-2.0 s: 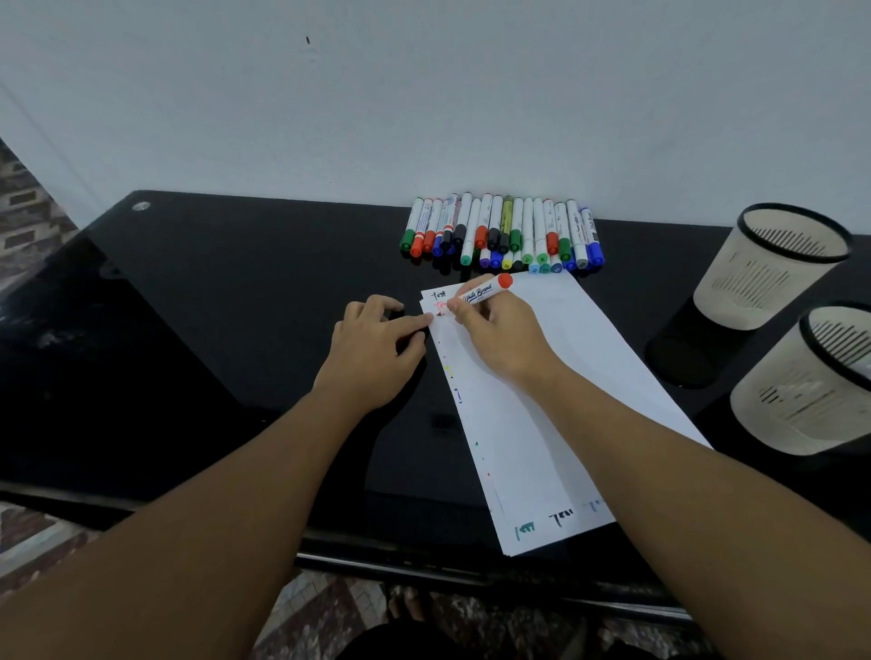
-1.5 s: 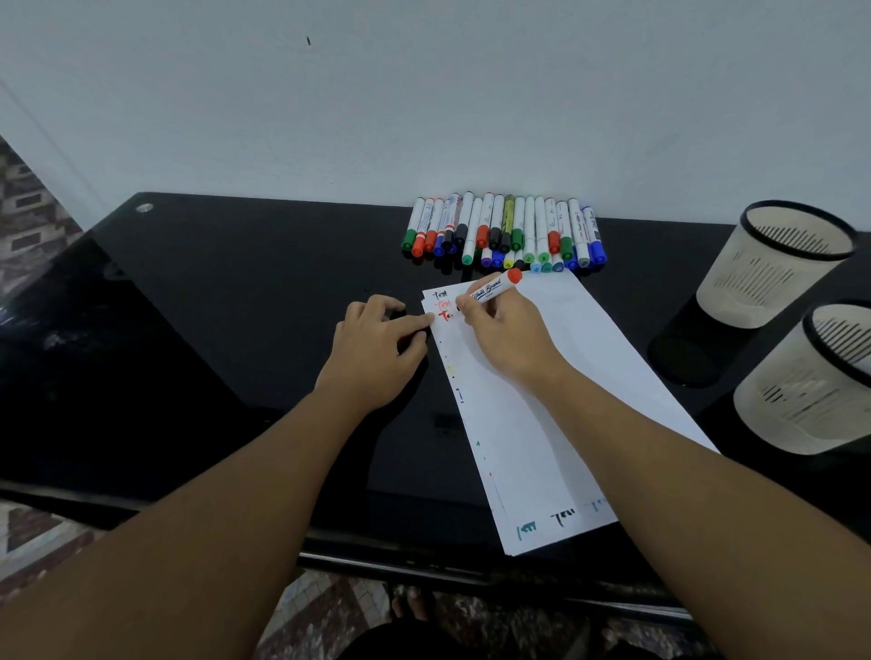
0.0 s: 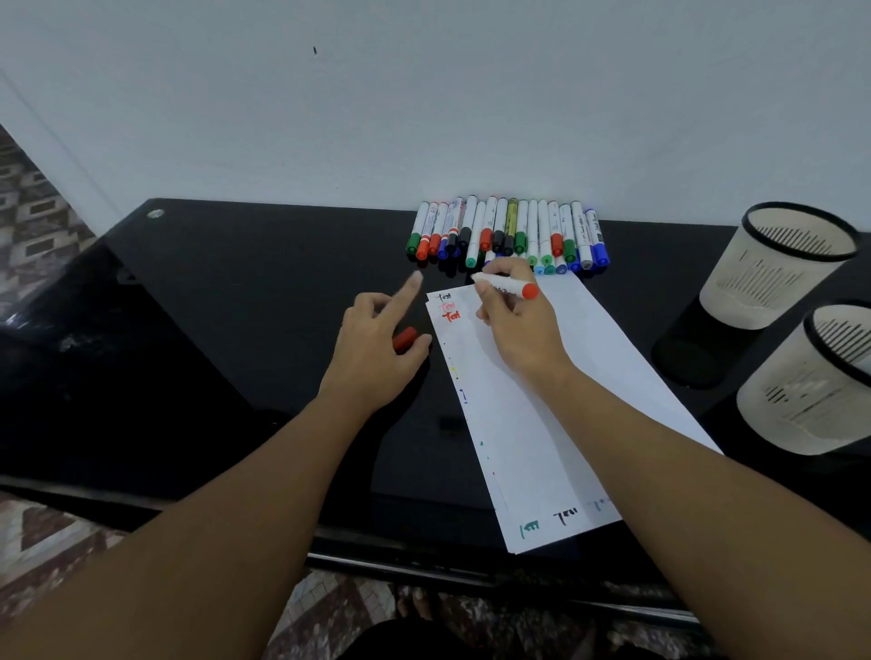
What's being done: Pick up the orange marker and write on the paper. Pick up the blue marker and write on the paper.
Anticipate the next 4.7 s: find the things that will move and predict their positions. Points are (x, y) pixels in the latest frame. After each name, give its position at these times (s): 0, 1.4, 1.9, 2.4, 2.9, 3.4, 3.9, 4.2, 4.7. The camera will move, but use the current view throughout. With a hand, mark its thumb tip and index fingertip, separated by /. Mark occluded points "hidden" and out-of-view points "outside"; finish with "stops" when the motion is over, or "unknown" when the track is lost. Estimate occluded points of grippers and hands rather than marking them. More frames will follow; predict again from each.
orange-capped white marker: (505, 284) (452, 318) (462, 323) (497, 318) (531, 326) (698, 217) outside (847, 275) hidden
left hand: (425, 338)/(417, 277) (416, 331)/(424, 315) (428, 339)/(409, 276) (448, 351)/(428, 314) (454, 352)/(433, 302) (480, 384)/(450, 334) stops
right hand: (484, 280)/(483, 269) (466, 316)/(451, 303) (457, 326)/(448, 302) (487, 321)/(465, 281) (545, 320)/(525, 287) (692, 234)/(709, 276) outside (848, 269)/(866, 273) (786, 234)/(792, 238)

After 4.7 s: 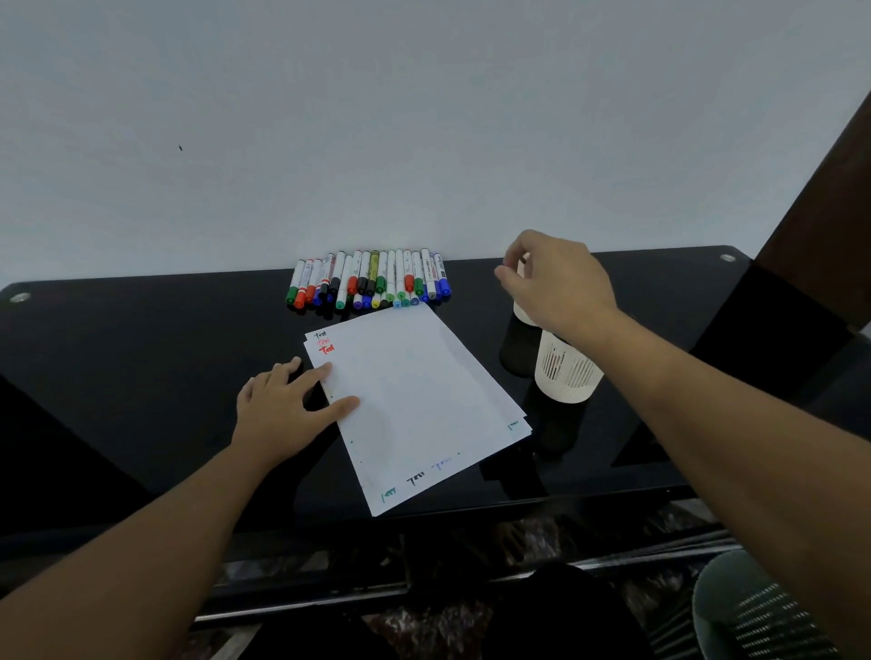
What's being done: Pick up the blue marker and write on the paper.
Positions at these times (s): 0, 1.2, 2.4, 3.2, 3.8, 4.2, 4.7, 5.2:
blue-capped white marker: (435, 276) (435, 276) (409, 289) (347, 342) (364, 356) (350, 305) (365, 331) (354, 338)
left hand: (350, 396)/(326, 366) (333, 366)/(318, 348) (329, 360)/(313, 336) (304, 358)/(302, 343) (306, 361)/(304, 339) (319, 362)/(309, 346) stops
right hand: (504, 261)/(512, 263) (443, 302)/(449, 294) (401, 300)/(393, 282) (339, 345)/(336, 327) (376, 361)/(338, 335) (334, 308)/(339, 321) (337, 327)/(341, 354) (326, 338)/(332, 354)

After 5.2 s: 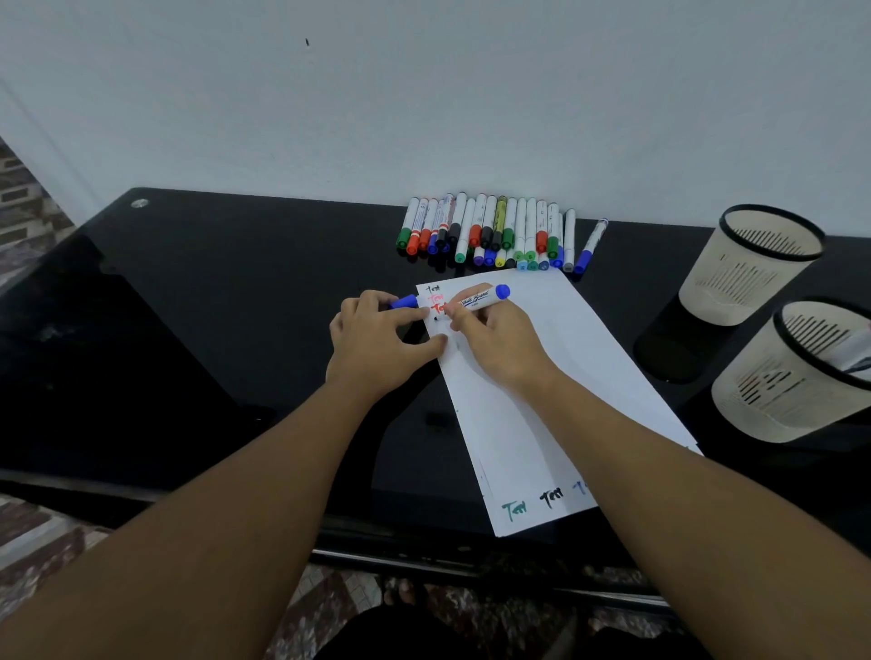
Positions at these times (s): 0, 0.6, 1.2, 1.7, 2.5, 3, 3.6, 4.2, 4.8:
blue-capped white marker: (476, 301) (486, 299) (486, 300) (485, 298) (487, 301) (470, 309) (454, 306) (463, 319) (490, 316)
left hand: (441, 330)/(423, 304) (441, 330)/(423, 305) (441, 331)/(423, 304) (442, 331)/(423, 305) (399, 313)/(396, 300) (398, 308)/(399, 292) (409, 312)/(415, 292) (422, 316)/(415, 260) (441, 334)/(429, 314)
right hand: (451, 298)/(451, 316) (462, 299)/(463, 323) (464, 295)/(464, 316) (463, 295)/(465, 315) (473, 306)/(462, 279) (463, 315)/(462, 276) (469, 307)/(455, 289) (462, 322)/(444, 273) (487, 319)/(465, 279)

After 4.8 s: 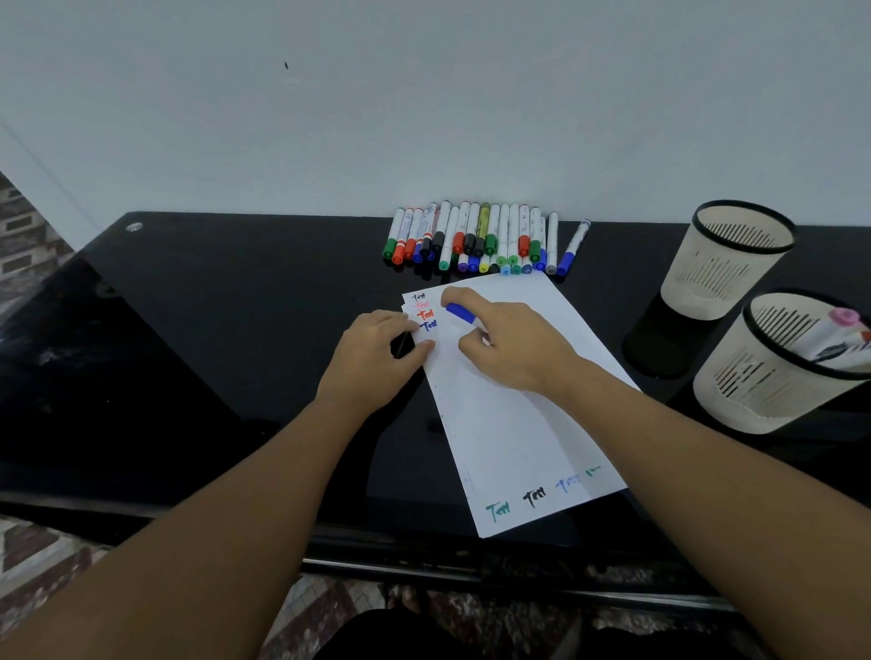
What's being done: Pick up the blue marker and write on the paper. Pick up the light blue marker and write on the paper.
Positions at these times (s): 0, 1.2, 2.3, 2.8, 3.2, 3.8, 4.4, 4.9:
blue-capped white marker: (475, 321) (575, 269) (786, 314) (792, 314) stops
light blue marker with blue cap: (573, 249) (573, 249) (573, 249) (573, 249) (573, 249) (571, 246) (598, 270) (516, 285)
left hand: (426, 341)/(415, 322) (450, 371)/(424, 326) (452, 374)/(436, 334) (457, 374)/(440, 334) (452, 372)/(439, 334) (449, 366)/(438, 330) (449, 363)/(437, 331) (443, 354)/(426, 310)
right hand: (469, 325)/(446, 287) (562, 271)/(579, 258) (785, 259)/(815, 267) (680, 210)/(692, 210) (572, 300)/(565, 285) (596, 285)/(581, 261) (595, 293)/(573, 275) (499, 285)/(495, 267)

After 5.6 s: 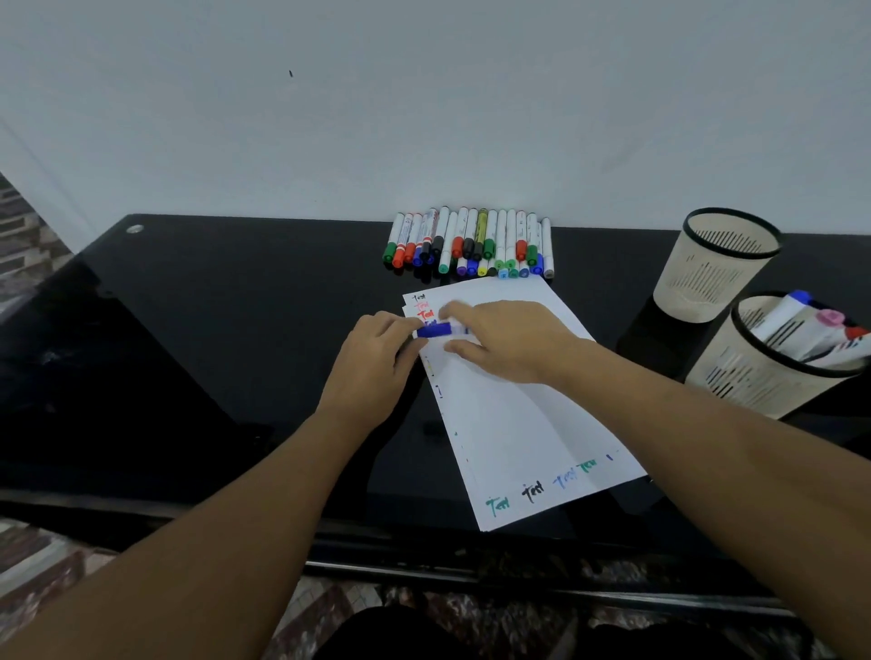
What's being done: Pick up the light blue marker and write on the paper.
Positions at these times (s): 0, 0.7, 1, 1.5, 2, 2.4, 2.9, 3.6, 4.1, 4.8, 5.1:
light blue marker with blue cap: (456, 328) (461, 342) (471, 281) (477, 302) (478, 313) (473, 314) (470, 315) (477, 313) (476, 313) (487, 313) (458, 317)
left hand: (415, 340)/(414, 324) (402, 334)/(407, 316) (402, 336)/(410, 316) (420, 340)/(415, 323) (422, 342)/(414, 322) (427, 343)/(414, 321) (426, 342)/(413, 320) (427, 344)/(414, 321) (426, 344)/(413, 322) (398, 338)/(378, 311) (387, 330)/(389, 314)
right hand: (450, 336)/(444, 312) (472, 326)/(459, 313) (455, 282)/(454, 303) (445, 298)/(446, 310) (449, 306)/(448, 329) (444, 309)/(446, 340) (443, 312)/(448, 339) (453, 309)/(458, 340) (453, 308)/(457, 336) (462, 300)/(456, 299) (467, 318)/(455, 274)

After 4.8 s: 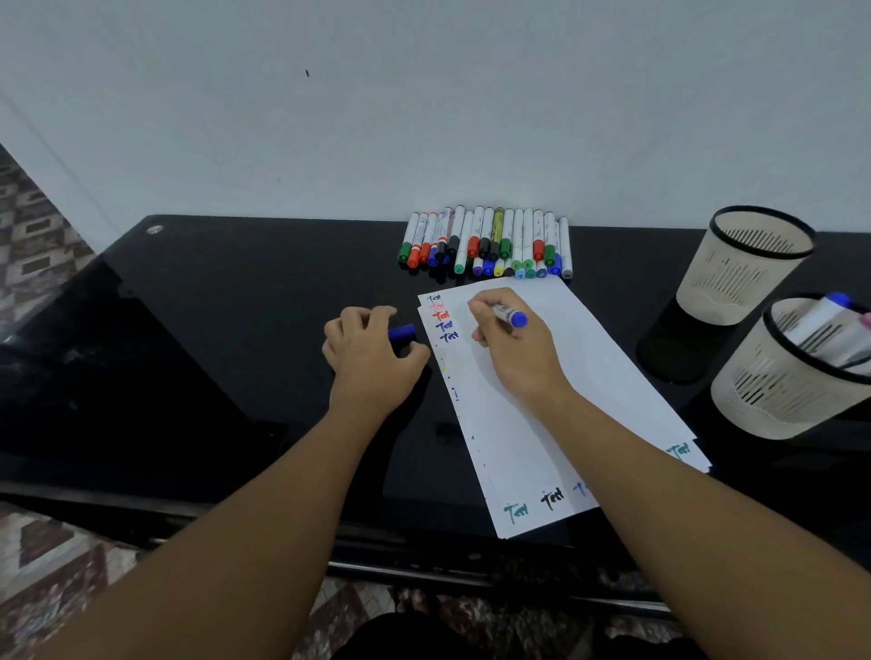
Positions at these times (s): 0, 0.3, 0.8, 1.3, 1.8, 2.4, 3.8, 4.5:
light blue marker with blue cap: (505, 314) (475, 318) (477, 321) (464, 329) (476, 321) (498, 323) (594, 277) outside
left hand: (414, 339)/(394, 311) (402, 330)/(405, 315) (406, 331)/(410, 313) (421, 338)/(426, 317) (454, 354)/(419, 294) (453, 356)/(432, 327) (470, 384)/(444, 341) (471, 386)/(445, 344)
right hand: (480, 301)/(473, 299) (484, 319)/(472, 274) (486, 324)/(473, 312) (467, 326)/(453, 313) (472, 320)/(446, 283) (494, 319)/(464, 284) (587, 284)/(588, 298) (832, 246)/(858, 257)

